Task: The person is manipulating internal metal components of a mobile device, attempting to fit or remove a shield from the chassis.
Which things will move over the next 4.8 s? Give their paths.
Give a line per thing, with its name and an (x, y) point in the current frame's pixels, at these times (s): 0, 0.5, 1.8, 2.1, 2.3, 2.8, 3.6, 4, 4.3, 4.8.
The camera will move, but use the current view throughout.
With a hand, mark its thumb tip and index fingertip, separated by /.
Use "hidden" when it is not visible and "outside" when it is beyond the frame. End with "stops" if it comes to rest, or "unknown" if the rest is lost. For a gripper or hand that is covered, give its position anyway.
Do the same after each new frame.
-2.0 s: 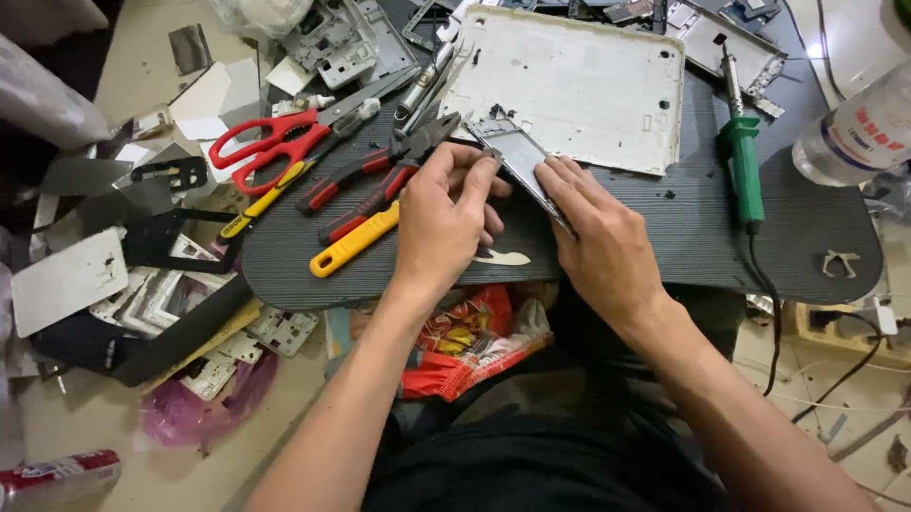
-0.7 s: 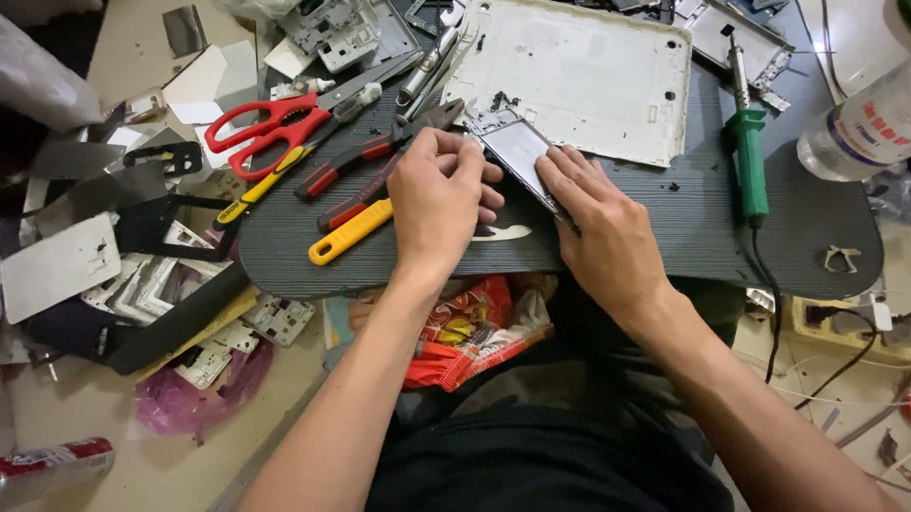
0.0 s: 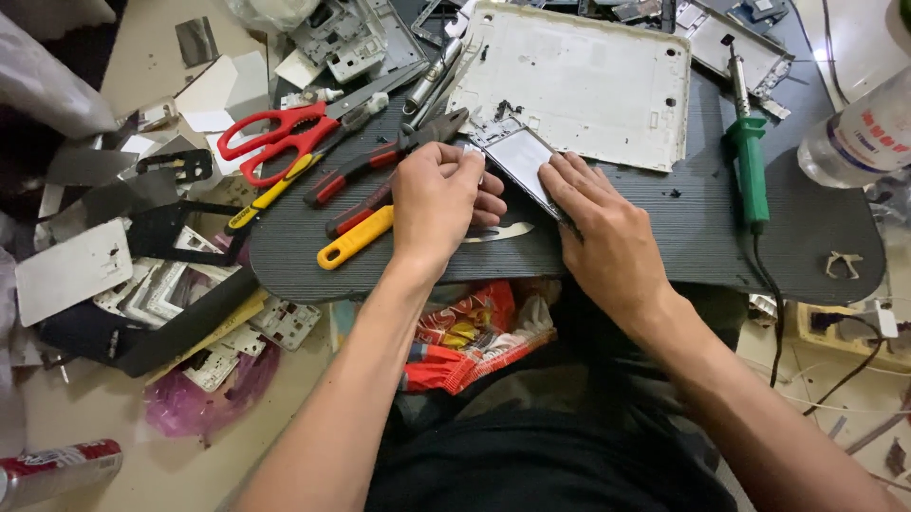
silver metal phone chassis: (530, 168) (533, 160) (562, 182) stops
small metal shield piece: (473, 149) (486, 150) (495, 152) (497, 151) (495, 149) (492, 148) hidden hidden hidden (503, 154)
left hand: (480, 157)/(489, 165) (485, 160)/(496, 170) (494, 157)/(498, 170) (498, 156)/(499, 168) (495, 155)/(500, 171) (493, 156)/(497, 171) (500, 167)/(497, 182) (503, 175)/(507, 181) (495, 180)/(509, 184) (504, 163)/(505, 172)
right hand: (563, 215)/(536, 166) (566, 205)/(540, 160) (537, 208)/(560, 155) (537, 211)/(560, 157) (538, 212)/(560, 162) (539, 213)/(564, 170) (540, 212)/(567, 176) stops

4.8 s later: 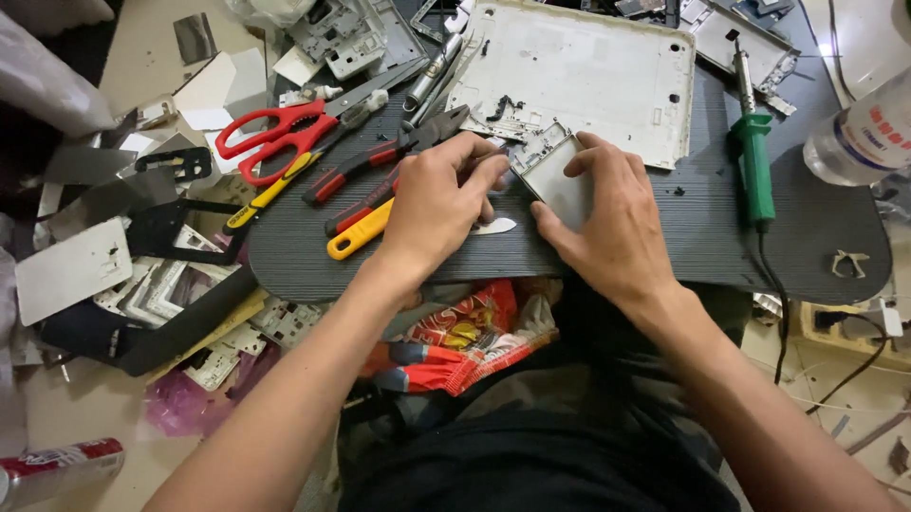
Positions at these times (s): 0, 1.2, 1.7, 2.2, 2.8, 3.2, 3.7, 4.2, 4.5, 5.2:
right hand: (540, 212)/(572, 175) (554, 211)/(578, 171) (556, 211)/(580, 173) (559, 210)/(582, 169) (557, 207)/(582, 171) (555, 208)/(584, 176) (556, 207)/(586, 177) (554, 210)/(583, 174) (553, 220)/(576, 182) (551, 221)/(573, 182)

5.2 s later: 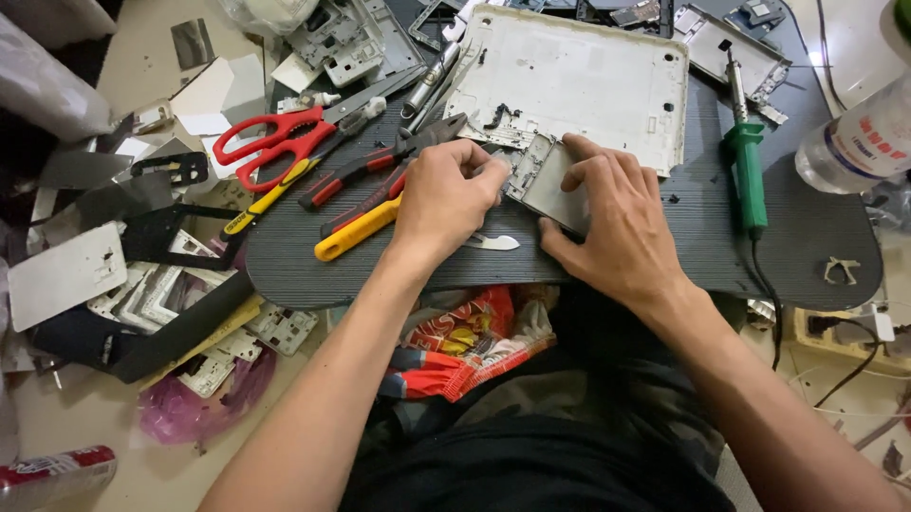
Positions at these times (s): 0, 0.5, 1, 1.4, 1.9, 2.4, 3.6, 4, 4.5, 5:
left hand: (502, 163)/(498, 191) (503, 170)/(505, 197) (503, 164)/(506, 187) (504, 161)/(507, 188) (505, 159)/(507, 178) (504, 161)/(506, 181) (502, 164)/(494, 187) (506, 164)/(494, 187) (508, 168)/(498, 189) (519, 177)/(510, 189)

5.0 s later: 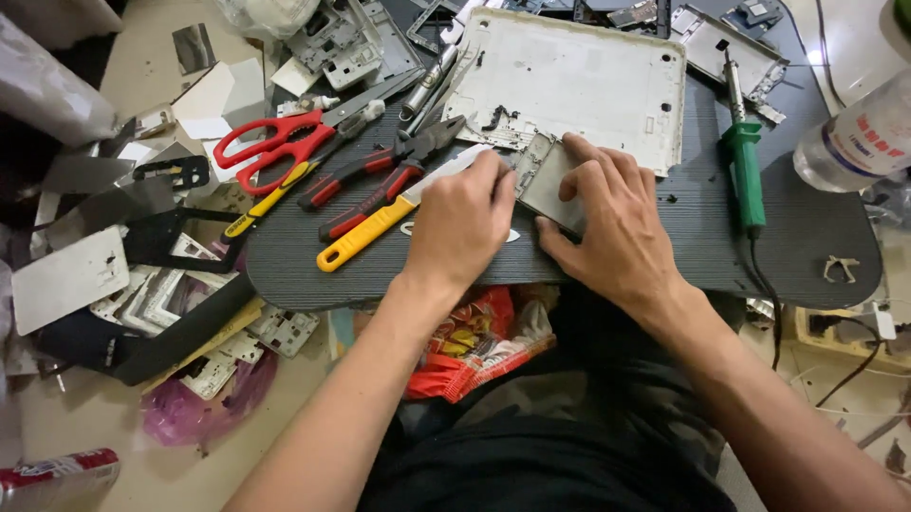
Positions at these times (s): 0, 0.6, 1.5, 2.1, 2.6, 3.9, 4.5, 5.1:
silver metal phone chassis: (564, 191) (566, 190) (562, 190) (574, 185) (601, 211) (602, 220) (590, 241) (594, 201)
small metal shield piece: (507, 162) (505, 162) (502, 162) (494, 150) (462, 110) stops
thin flat metal pry blade: (511, 236) (511, 236) (511, 236) (511, 236) (493, 232) (513, 227) (501, 210) (486, 213)
left hand: (516, 178)/(506, 190) (508, 184)/(507, 202) (504, 168)/(495, 194) (488, 151)/(497, 174) (491, 240)/(483, 213) (496, 221)/(510, 229) (484, 214)/(488, 199) (526, 207)/(536, 199)
right hand: (545, 227)/(569, 197) (546, 229)/(573, 202) (546, 228)/(574, 202) (553, 223)/(577, 184) (581, 256)/(570, 210) (537, 256)/(555, 189) (530, 314)/(537, 218) (563, 183)/(607, 178)

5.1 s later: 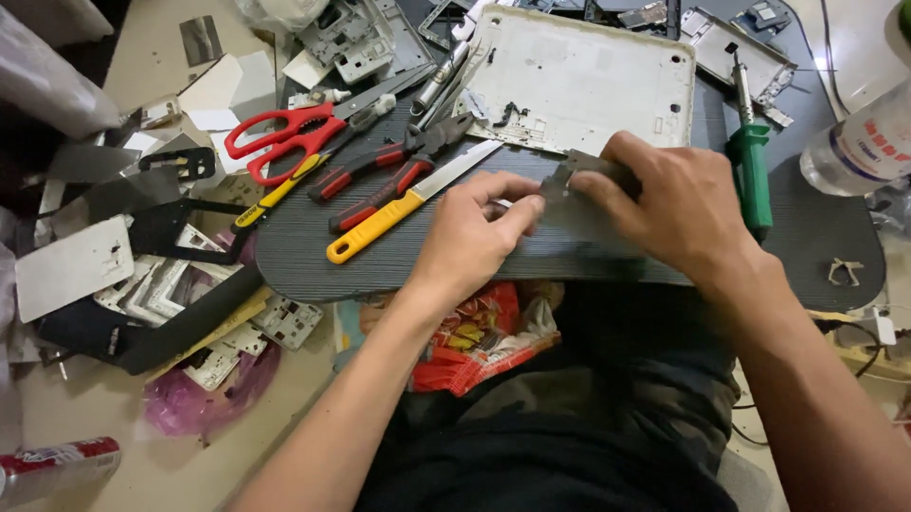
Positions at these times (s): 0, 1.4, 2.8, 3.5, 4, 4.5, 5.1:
thin flat metal pry blade: (498, 208) hidden (504, 205) (502, 210) (521, 220) stops
left hand: (538, 203)/(548, 196) (527, 208)/(545, 196) (504, 208)/(518, 193) (491, 226)/(483, 225) (519, 234)/(517, 238) (534, 223)/(517, 229) (533, 224)/(504, 235)
right hand: (574, 180)/(618, 177) (554, 214)/(586, 213) (549, 233)/(568, 209) (545, 235)/(560, 206) stops

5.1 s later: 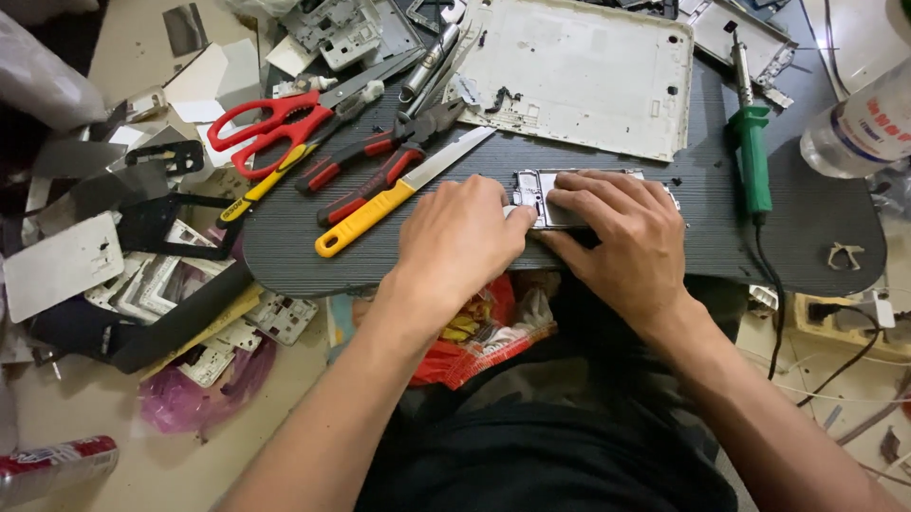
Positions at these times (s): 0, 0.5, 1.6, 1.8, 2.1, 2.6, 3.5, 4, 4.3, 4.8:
silver metal phone chassis: (592, 202) (593, 201) (586, 189) (591, 182) (589, 187) (591, 187) stops
thin flat metal pry blade: (510, 209) hidden hidden hidden (503, 185) hidden hidden hidden hidden hidden
left hand: (525, 212)/(496, 225) (530, 214)/(501, 230) (516, 194)/(500, 215) (519, 187)/(506, 207) (515, 194)/(503, 207) (508, 188)/(504, 205) (526, 195)/(503, 208) (527, 195)/(502, 205) (530, 193)/(499, 213) (527, 193)/(497, 212)
right hand: (541, 229)/(549, 196) (544, 228)/(550, 198) (535, 219)/(549, 185) (534, 211)/(551, 179) (530, 216)/(552, 182) (526, 220)/(550, 166) (533, 219)/(554, 170) stops

